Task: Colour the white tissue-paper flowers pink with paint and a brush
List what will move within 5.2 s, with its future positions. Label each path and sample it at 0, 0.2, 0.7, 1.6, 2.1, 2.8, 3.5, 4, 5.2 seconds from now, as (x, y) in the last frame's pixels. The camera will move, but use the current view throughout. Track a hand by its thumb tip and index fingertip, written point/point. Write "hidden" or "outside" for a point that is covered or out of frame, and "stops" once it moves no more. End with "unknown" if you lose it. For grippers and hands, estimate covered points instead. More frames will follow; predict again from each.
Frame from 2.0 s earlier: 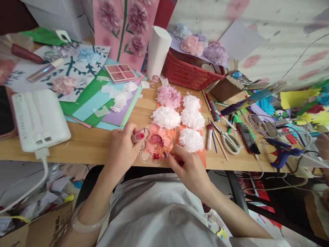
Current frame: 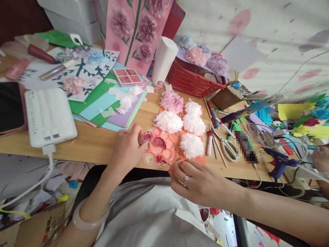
short pink lip gloss tube: (143, 139) (143, 139) (144, 139) (149, 145) (160, 153) (168, 159) (171, 181) (147, 144) (148, 144)
lip gloss wand with pink cap: (170, 166) (170, 166) (176, 168) (171, 146) (172, 154) (180, 163) (194, 179) (179, 167) (169, 164)
left hand: (146, 136)/(140, 139) (146, 136)/(140, 139) (147, 137)/(140, 141) (149, 142)/(148, 147) (155, 154)/(155, 161) (167, 167)/(161, 173) (177, 222)/(151, 203) (143, 143)/(141, 141) (146, 141)/(146, 143)
right hand: (175, 177)/(175, 180) (176, 181)/(176, 183) (184, 182)/(182, 184) (181, 152)/(170, 151) (176, 155)/(173, 161) (179, 160)/(179, 165) (205, 182)/(205, 196) (178, 168)/(175, 168) (170, 164)/(177, 173)

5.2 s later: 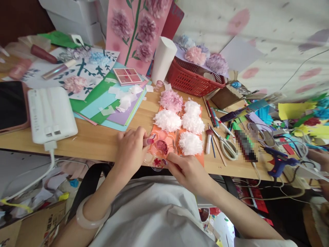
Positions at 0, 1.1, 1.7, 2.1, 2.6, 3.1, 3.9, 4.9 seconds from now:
lip gloss wand with pink cap: (168, 161) (166, 164) (165, 166) (173, 166) (178, 167) (177, 164) (177, 171) (167, 145)
left hand: (145, 139)/(145, 141) (146, 141)/(145, 143) (144, 142)/(145, 143) (143, 141)/(144, 143) (146, 141)/(147, 138) (144, 138)/(147, 137) (144, 138)/(148, 137) (144, 139)/(148, 130)
right hand: (168, 162)/(176, 170) (169, 168)/(167, 172) (168, 173)/(171, 176) (176, 174)/(175, 180) (180, 174)/(177, 178) (174, 165)/(173, 165) (176, 171)/(174, 172) (170, 147)/(163, 143)

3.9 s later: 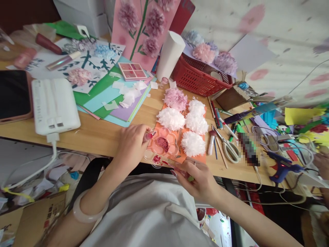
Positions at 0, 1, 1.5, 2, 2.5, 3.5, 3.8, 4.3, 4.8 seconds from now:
short pink lip gloss tube: (147, 137) (147, 138) (161, 139) (152, 139) (144, 139) (148, 138) stops
lip gloss wand with pink cap: (179, 171) (170, 143) (172, 141) (170, 146) (178, 169) (170, 167) (170, 160) (170, 161) (170, 157)
left hand: (146, 135)/(150, 135) (146, 136)/(151, 127) (151, 138)/(155, 144) (149, 147)/(156, 148) (143, 138)/(140, 135) (148, 138)/(144, 139) (145, 136)/(144, 138) stops
right hand: (177, 170)/(175, 172) (172, 145)/(166, 142) (167, 141)/(163, 147) (170, 145)/(171, 150) (177, 171)/(173, 168) (166, 165)/(173, 174) (166, 159)/(176, 173) (166, 162)/(166, 163) (164, 155)/(171, 163)

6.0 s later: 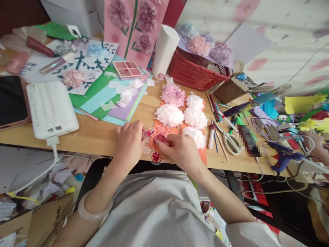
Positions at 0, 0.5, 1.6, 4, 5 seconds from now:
short pink lip gloss tube: (145, 134) (143, 134) (160, 126) hidden hidden
lip gloss wand with pink cap: (166, 141) (175, 133) (166, 129) hidden hidden
slim mauve lip gloss tube: (52, 66) (52, 66) (52, 66) hidden (113, 40)
lip gloss wand with cream cap: (69, 56) (69, 56) (69, 56) hidden (137, 43)
left hand: (142, 135)/(143, 137) (144, 133)/(145, 131) (156, 129)/(158, 134) (129, 59)/(123, 58) (119, 55)/(119, 62)
right hand: (158, 141)/(173, 151) (180, 135)/(178, 130) (180, 131)/(181, 151) unknown

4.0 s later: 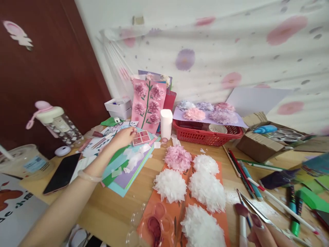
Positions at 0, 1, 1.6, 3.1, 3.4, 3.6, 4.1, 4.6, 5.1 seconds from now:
slim mauve lip gloss tube: hidden (118, 139) (160, 246) (148, 221) (141, 198) (138, 187) (142, 188) (140, 187) (139, 186)
lip gloss wand with cream cap: hidden (132, 136) outside outside (208, 243) outside outside outside (176, 246)
left hand: (138, 133)/(135, 132) (117, 146)/(120, 146) outside (143, 211)/(141, 204) unknown

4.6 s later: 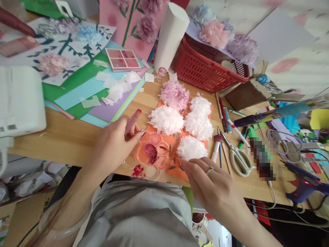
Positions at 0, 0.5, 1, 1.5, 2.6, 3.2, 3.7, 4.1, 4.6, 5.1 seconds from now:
slim mauve lip gloss tube: (132, 123) (131, 122) (132, 122) (144, 131) (162, 166) (121, 121) (131, 124) (132, 124) stops
lip gloss wand with cream cap: (184, 164) (180, 163) (175, 167) (231, 161) (196, 171) (207, 160) (185, 161) (183, 166) (173, 160) (172, 164)
clear flower-shaped paint palette: (148, 157) (148, 157) (146, 157) (144, 152) (145, 144) (145, 144) (143, 151) stops
left hand: (140, 132)/(127, 135) (138, 132)/(130, 135) (139, 132)/(132, 134) (147, 131)/(140, 134) (141, 162)/(147, 170) (126, 125)/(121, 124) (136, 127)/(131, 124) stops
right hand: (191, 168)/(181, 167) (188, 178)/(180, 179) (179, 196)/(182, 199) (226, 165)/(229, 156) (210, 164)/(194, 170) (217, 157)/(206, 159) (187, 162)/(182, 161) (185, 167)/(176, 162) (188, 171)/(176, 162) (184, 179)/(172, 175)

